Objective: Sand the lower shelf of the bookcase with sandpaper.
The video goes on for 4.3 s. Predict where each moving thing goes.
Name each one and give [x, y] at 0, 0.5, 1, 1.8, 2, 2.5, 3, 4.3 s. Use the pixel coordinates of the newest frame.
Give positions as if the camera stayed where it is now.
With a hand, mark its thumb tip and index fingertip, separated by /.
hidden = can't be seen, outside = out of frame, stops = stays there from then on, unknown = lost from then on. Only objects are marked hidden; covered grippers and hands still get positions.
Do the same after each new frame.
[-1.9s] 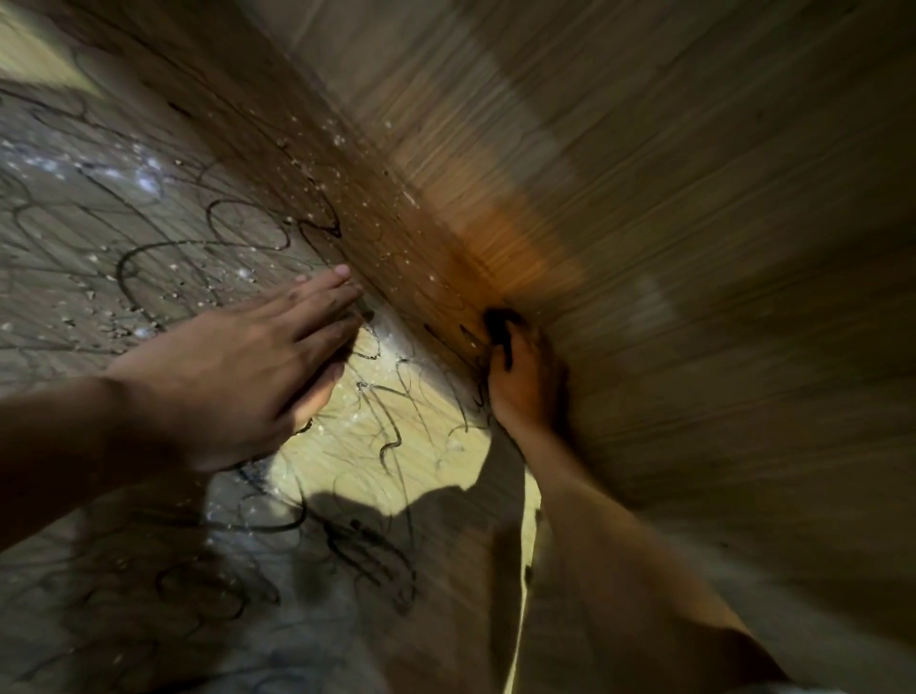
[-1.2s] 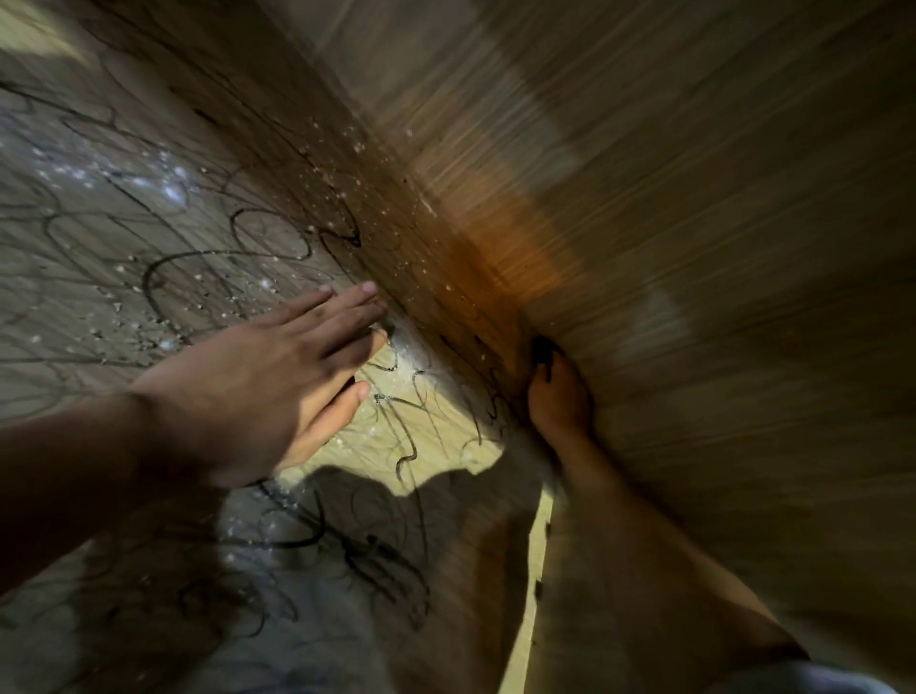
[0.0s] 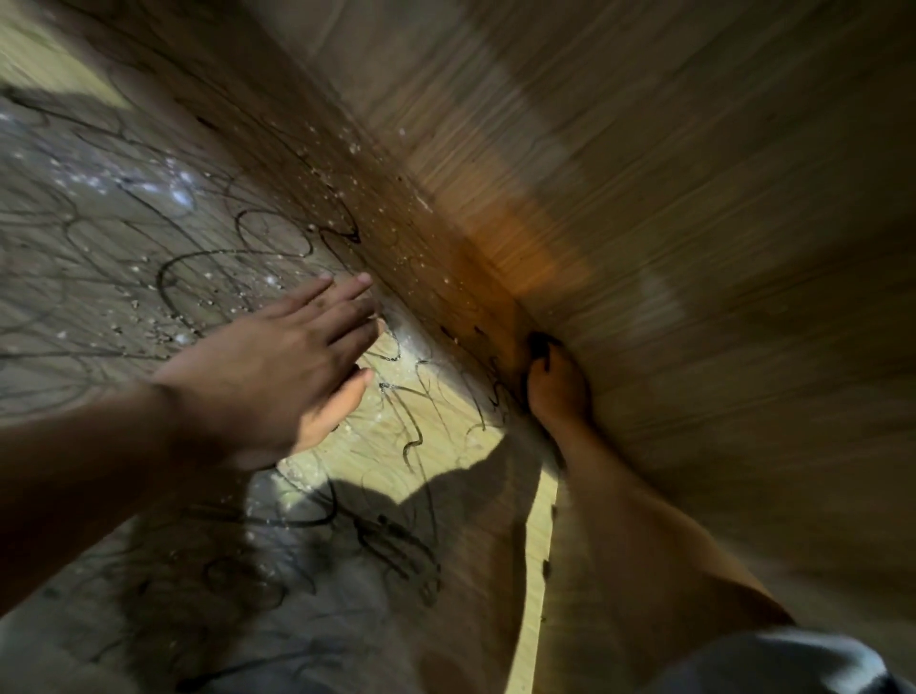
dark folded sandpaper: [540, 351] [540, 348] [534, 379] [508, 425] [527, 416] [520, 419] [523, 424] [507, 491]
left hand: [371, 368]/[365, 309] [371, 367]/[360, 312] [364, 371]/[374, 313] [370, 367]/[364, 316] [369, 369]/[364, 322] [362, 366]/[372, 319] [370, 365]/[391, 305] [192, 439]/[217, 361]
right hand: [536, 349]/[539, 336] [538, 350]/[548, 335] [534, 380]/[546, 357] [510, 436]/[518, 402] [525, 416]/[537, 390] [520, 429]/[532, 403] [518, 431]/[525, 407] [509, 499]/[515, 446]

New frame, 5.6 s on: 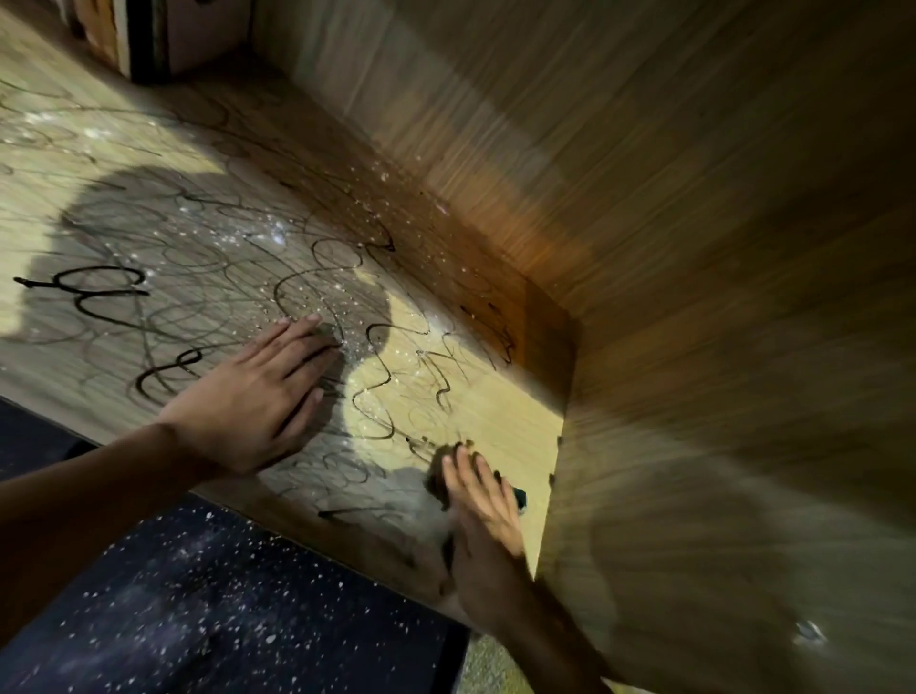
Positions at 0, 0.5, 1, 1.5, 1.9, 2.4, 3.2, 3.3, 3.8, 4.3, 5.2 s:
dark folded sandpaper: [465, 488] [482, 480] [484, 455] [506, 474] [464, 495] [473, 515] [435, 588] [491, 627] [456, 593] [487, 500] [499, 504]
left hand: [322, 391]/[328, 348] [323, 389]/[329, 343] [322, 392]/[329, 345] [323, 390]/[324, 345] [322, 391]/[328, 335] [322, 389]/[327, 337] [318, 398]/[330, 349] [312, 400]/[324, 349] [303, 393]/[306, 341] [304, 388]/[305, 331] [306, 389]/[311, 332]
right hand: [466, 490]/[478, 428] [488, 500]/[480, 436] [495, 471]/[488, 406] [499, 483]/[508, 424] [458, 510]/[457, 444] [451, 536]/[480, 460] [452, 650]/[448, 557] [478, 673]/[498, 579] [474, 627]/[473, 534] [475, 502]/[493, 475] [481, 512]/[501, 465]

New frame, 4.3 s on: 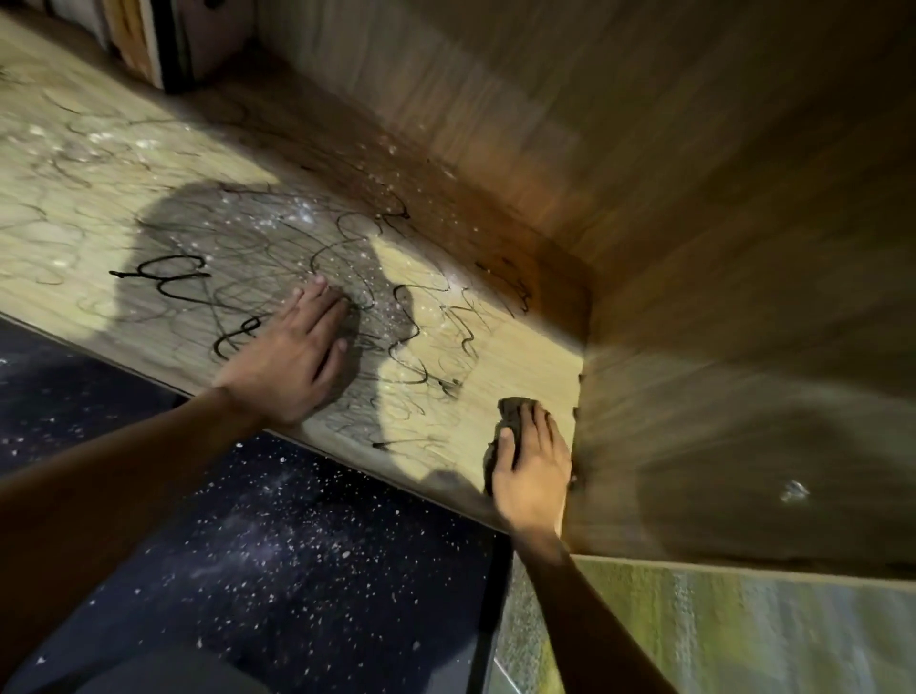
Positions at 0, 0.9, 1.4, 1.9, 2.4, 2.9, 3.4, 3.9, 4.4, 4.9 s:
dark folded sandpaper: [515, 429] [526, 432] [514, 445] [517, 443] [458, 495] [475, 507] [500, 495] [510, 497] [524, 434] [541, 378]
left hand: [347, 340]/[341, 295] [349, 340]/[346, 295] [345, 341]/[344, 293] [347, 338]/[344, 290] [347, 340]/[350, 291] [347, 340]/[347, 291] [346, 337]/[345, 288] [347, 331]/[343, 288] [350, 336]/[346, 290] [387, 278]/[378, 240]
right hand: [504, 429]/[519, 409] [511, 438]/[526, 399] [502, 455]/[516, 406] [496, 459]/[500, 411] [439, 532]/[427, 463] [449, 546]/[438, 466] [505, 524]/[488, 459] [504, 516]/[499, 460] [524, 437]/[552, 406] [537, 376]/[551, 353]

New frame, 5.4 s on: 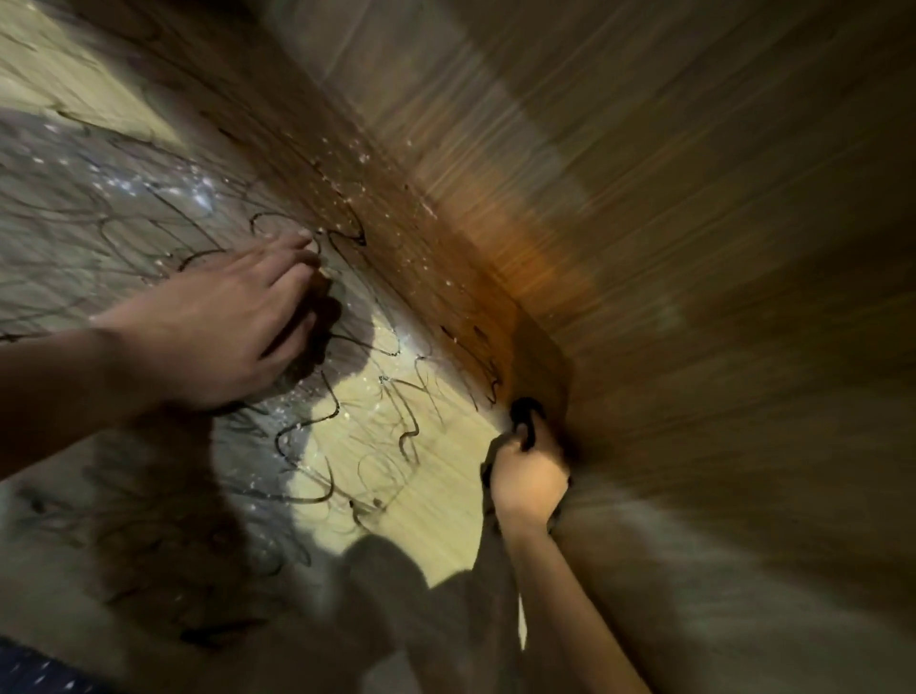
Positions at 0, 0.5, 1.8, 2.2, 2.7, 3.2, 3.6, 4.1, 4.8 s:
dark folded sandpaper: [525, 428] [527, 370] [528, 362] [527, 370] [511, 348] [496, 340] [509, 340] [521, 355] [537, 336]
left hand: [319, 315]/[301, 278] [329, 316]/[307, 285] [325, 310]/[326, 262] [330, 305]/[333, 260] [329, 303]/[332, 260] [325, 303]/[329, 270] [325, 303]/[325, 270] [327, 306]/[331, 266] [331, 304]/[333, 257]
right hand: [522, 425]/[527, 405] [535, 371]/[537, 352] [533, 365]/[539, 346] [530, 372]/[534, 350] [502, 342]/[514, 321] [490, 341]/[497, 313] [505, 337]/[516, 314] [513, 355]/[520, 332] [533, 338]/[545, 322]

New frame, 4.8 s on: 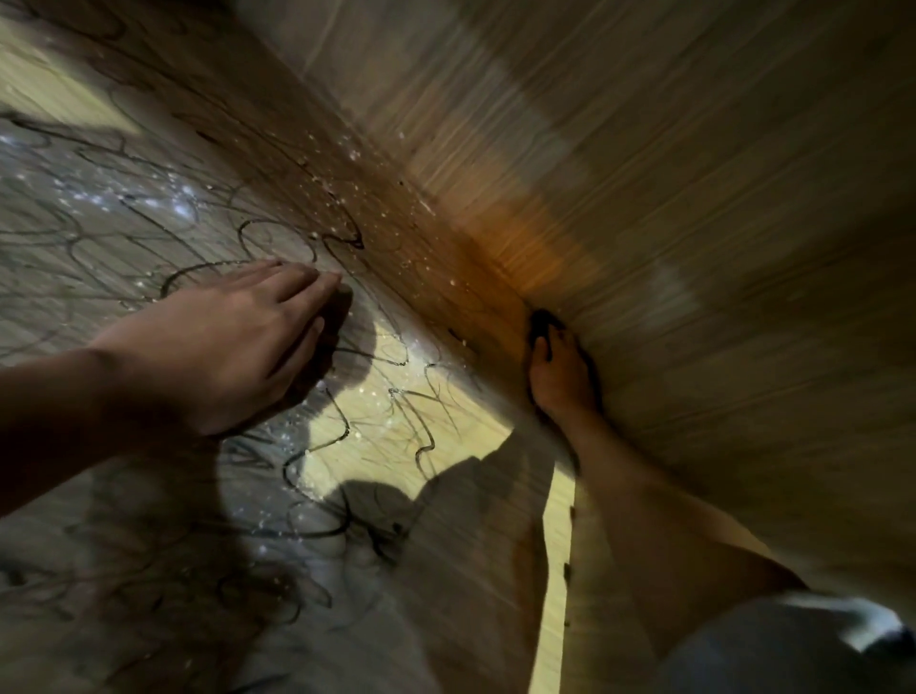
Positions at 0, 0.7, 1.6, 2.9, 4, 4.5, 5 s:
dark folded sandpaper: [547, 331] [593, 466] [578, 462] [462, 663] [496, 299] [472, 288] [473, 302]
left hand: [334, 315]/[331, 263] [304, 330]/[303, 265] [226, 377]/[248, 285] [116, 399]/[144, 293] [219, 311]/[210, 217] [214, 302]/[201, 225] [214, 300]/[207, 223]
right hand: [543, 333]/[554, 316] [563, 433]/[562, 436] [559, 420]/[563, 438] outside/[428, 610] [494, 297]/[500, 278] [483, 301]/[482, 273] [475, 301]/[470, 271]

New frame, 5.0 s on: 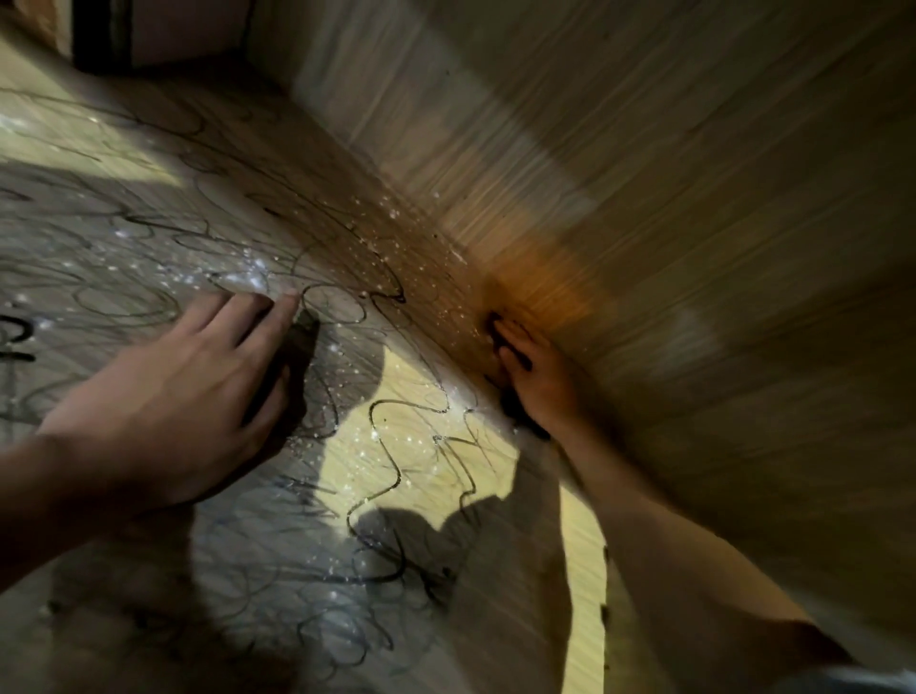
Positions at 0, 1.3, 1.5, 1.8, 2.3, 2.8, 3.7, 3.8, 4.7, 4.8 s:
dark folded sandpaper: [504, 346] [539, 375] [609, 416] [520, 396] [563, 403] [520, 372] [546, 373] [521, 369] [480, 440] [526, 432]
left hand: [288, 366]/[277, 293] [297, 359]/[284, 296] [295, 361]/[280, 299] [300, 358]/[276, 303] [300, 359]/[281, 297] [299, 358]/[280, 300] [297, 362]/[287, 290] [298, 364]/[291, 289] [199, 470]/[192, 364] [158, 484]/[156, 366]
right hand: [506, 345]/[500, 317] [556, 364]/[551, 335] [597, 397]/[597, 378] [518, 416]/[525, 376] [566, 396]/[568, 381] [525, 367]/[521, 335] [533, 354]/[535, 331] [506, 371]/[514, 346] [488, 456]/[502, 410] [532, 454]/[548, 416]

